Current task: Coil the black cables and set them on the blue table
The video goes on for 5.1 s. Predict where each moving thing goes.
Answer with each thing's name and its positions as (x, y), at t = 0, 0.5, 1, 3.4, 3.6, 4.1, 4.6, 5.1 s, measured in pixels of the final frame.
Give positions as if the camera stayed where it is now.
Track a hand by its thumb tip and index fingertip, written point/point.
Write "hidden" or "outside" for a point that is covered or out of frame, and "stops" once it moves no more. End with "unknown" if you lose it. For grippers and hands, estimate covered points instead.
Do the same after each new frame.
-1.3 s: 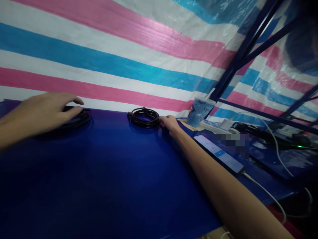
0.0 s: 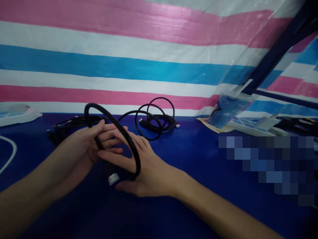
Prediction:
black HDMI cable: (127, 133) (147, 119) (145, 132) (146, 130) (147, 129) (167, 109) (142, 139) (150, 131)
left hand: (116, 127)/(123, 126) (130, 129)/(119, 113) (130, 143)/(131, 140) (134, 142)/(123, 154) (137, 142)/(110, 162) (118, 123)/(133, 131) (162, 201)/outside (138, 161)/(90, 181)
right hand: (119, 180)/(101, 155) (135, 124)/(141, 151) (136, 152)/(141, 149) (143, 131)/(148, 128) (139, 129)/(148, 134) (168, 112)/(162, 111) unknown

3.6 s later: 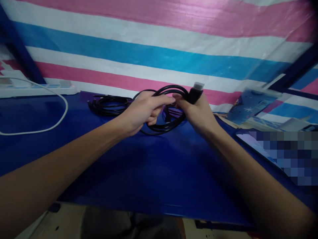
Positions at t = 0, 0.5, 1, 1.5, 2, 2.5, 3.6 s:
black HDMI cable: (168, 110) (189, 94) (169, 110) (176, 107) (202, 84) (170, 100) (166, 107)
left hand: (176, 98)/(156, 108) (157, 89)/(163, 102) (198, 128)/(171, 149) (182, 102)/(148, 111) (158, 83)/(155, 93) (167, 98)/(165, 105) unknown
right hand: (172, 97)/(178, 103) (198, 86)/(193, 83) unknown

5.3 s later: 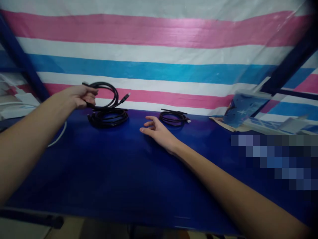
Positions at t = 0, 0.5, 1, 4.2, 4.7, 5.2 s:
black HDMI cable: (103, 95) (110, 111) (112, 113) (106, 112) stops
black HDMI cable: (173, 118) (173, 118) (173, 118) (173, 118) (163, 119) (165, 119)
left hand: (99, 95)/(96, 91) (108, 109)/(103, 103) (126, 106)/(124, 104) (132, 112)/(134, 113) (152, 116)/(154, 112) (148, 111)/(152, 103)
right hand: (140, 128)/(145, 118) (144, 130)/(143, 122) (144, 135)/(139, 130) unknown

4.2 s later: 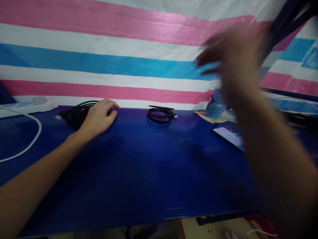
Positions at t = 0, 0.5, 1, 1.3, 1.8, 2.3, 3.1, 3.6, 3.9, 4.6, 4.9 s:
black HDMI cable: (160, 114) (150, 115) (151, 115) (141, 123) (147, 108) (148, 120) (143, 114) (141, 115) (143, 118) (121, 111) (134, 105)
left hand: (116, 110)/(119, 110) (138, 112)/(140, 109) (134, 108)/(138, 100) (136, 106)/(136, 105) (135, 113)/(138, 116) (138, 116)/(141, 101) (133, 112)/(131, 114) (132, 106)/(135, 97) (135, 109)/(136, 96) unknown

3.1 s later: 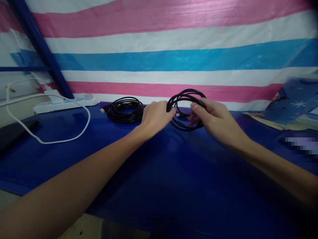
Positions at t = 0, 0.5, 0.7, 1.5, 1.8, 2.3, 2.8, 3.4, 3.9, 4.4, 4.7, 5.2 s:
black HDMI cable: (186, 110) (188, 110) (191, 114) (173, 102) (184, 97) (187, 117) (191, 114) (197, 105) (195, 115) (204, 105) (201, 109) (190, 111)
left hand: (174, 108)/(169, 111) (176, 100)/(178, 91) (181, 102)/(182, 88) unknown
right hand: (189, 104)/(190, 115) (184, 112)/(189, 120) (190, 111)/(188, 108) (167, 130)/(165, 123) (193, 91)/(201, 112) (191, 113)/(191, 110) (196, 97)/(199, 95) (205, 95)/(203, 97) (194, 112)/(192, 112) (210, 105)/(209, 76) (203, 108)/(204, 77) (201, 94)/(197, 96)

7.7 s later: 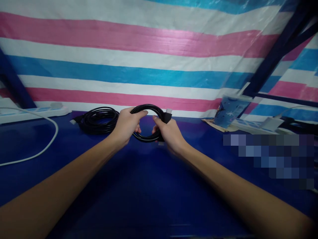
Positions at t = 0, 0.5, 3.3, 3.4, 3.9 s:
black HDMI cable: (148, 123) (146, 133) (109, 118) (108, 118) (102, 112)
left hand: (148, 112)/(141, 117) (154, 121)/(148, 123) (129, 111)/(124, 110) (128, 109)/(123, 109) (165, 133)/(166, 127)
right hand: (153, 116)/(154, 130) (152, 124)/(156, 133) (147, 133)/(143, 132) stops

